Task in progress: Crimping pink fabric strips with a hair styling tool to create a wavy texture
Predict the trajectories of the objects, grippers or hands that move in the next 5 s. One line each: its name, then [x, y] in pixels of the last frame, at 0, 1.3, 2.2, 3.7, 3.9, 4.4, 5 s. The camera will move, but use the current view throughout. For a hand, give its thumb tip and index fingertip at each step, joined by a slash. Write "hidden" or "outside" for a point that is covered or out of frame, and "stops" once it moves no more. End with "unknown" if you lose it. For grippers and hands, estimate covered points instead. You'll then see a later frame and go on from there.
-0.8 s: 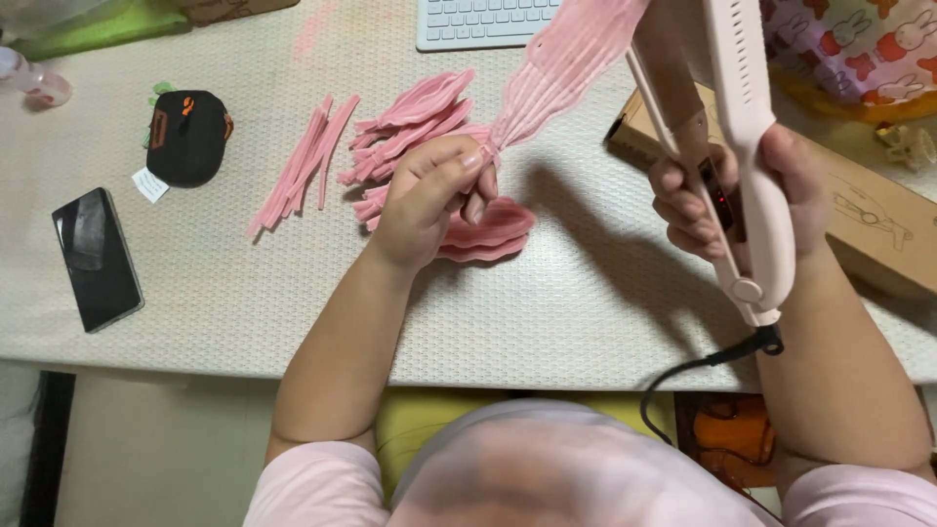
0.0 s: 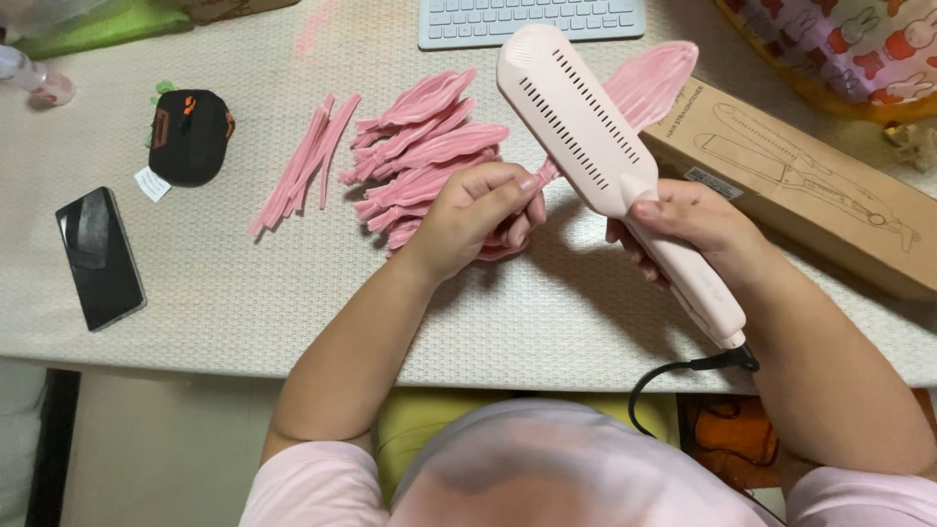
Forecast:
pale pink hair straightener: [618, 181] [661, 152] [704, 127] [749, 115] [747, 115] [722, 128] [671, 143]
pink ribbed fabric petal: [621, 105] [586, 128] [609, 108] [616, 80] [611, 62] [594, 61] [586, 99]
left hand: [531, 183]/[539, 219] [526, 169]/[532, 184] [520, 167]/[529, 179] [504, 149]/[499, 123] [499, 145]/[503, 119] [492, 138]/[496, 131] [504, 151]/[507, 141]
right hand: [637, 209]/[616, 237] [669, 189]/[656, 206] [708, 152]/[675, 177] [770, 128]/[697, 114] [763, 128]/[697, 117] [732, 154]/[668, 137] [677, 174]/[654, 188]

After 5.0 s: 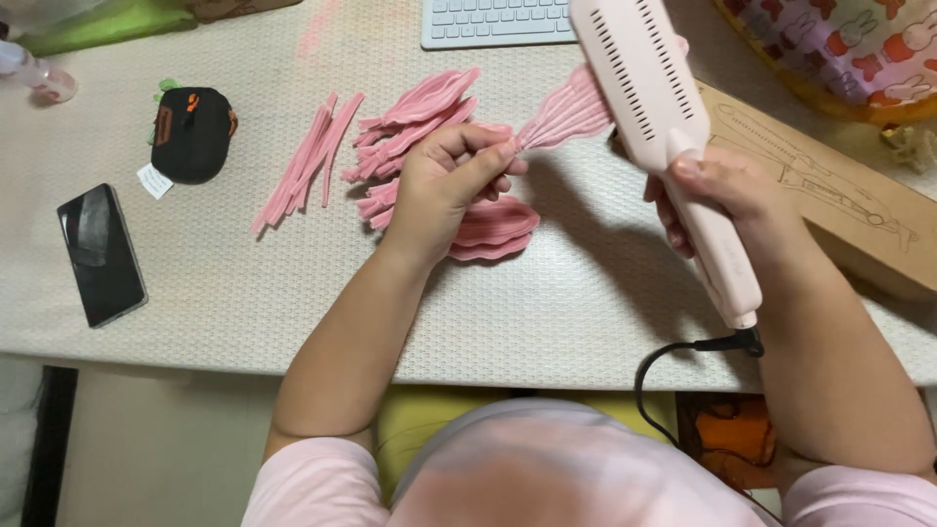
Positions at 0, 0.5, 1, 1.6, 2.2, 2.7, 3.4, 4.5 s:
pale pink hair straightener: [672, 143] [622, 178] [692, 145] [640, 170] [616, 188] [693, 148] [617, 190] [614, 194]
pink ribbed fabric petal: [589, 100] [619, 93] [599, 92] [617, 90] [621, 96] [603, 98] [633, 107] [630, 105]
left hand: [508, 150]/[510, 140] [523, 161]/[520, 159] [513, 153]/[524, 164] [522, 164]/[528, 172] [531, 164]/[535, 177] [514, 157]/[520, 166] [531, 166]/[535, 184] [536, 172]/[542, 185]
right hand: [678, 174]/[655, 188] [634, 207]/[619, 231] [693, 171]/[654, 163] [649, 199]/[642, 222] [624, 216]/[615, 240] [699, 169]/[658, 171] [632, 222]/[620, 237] [623, 219]/[617, 238]

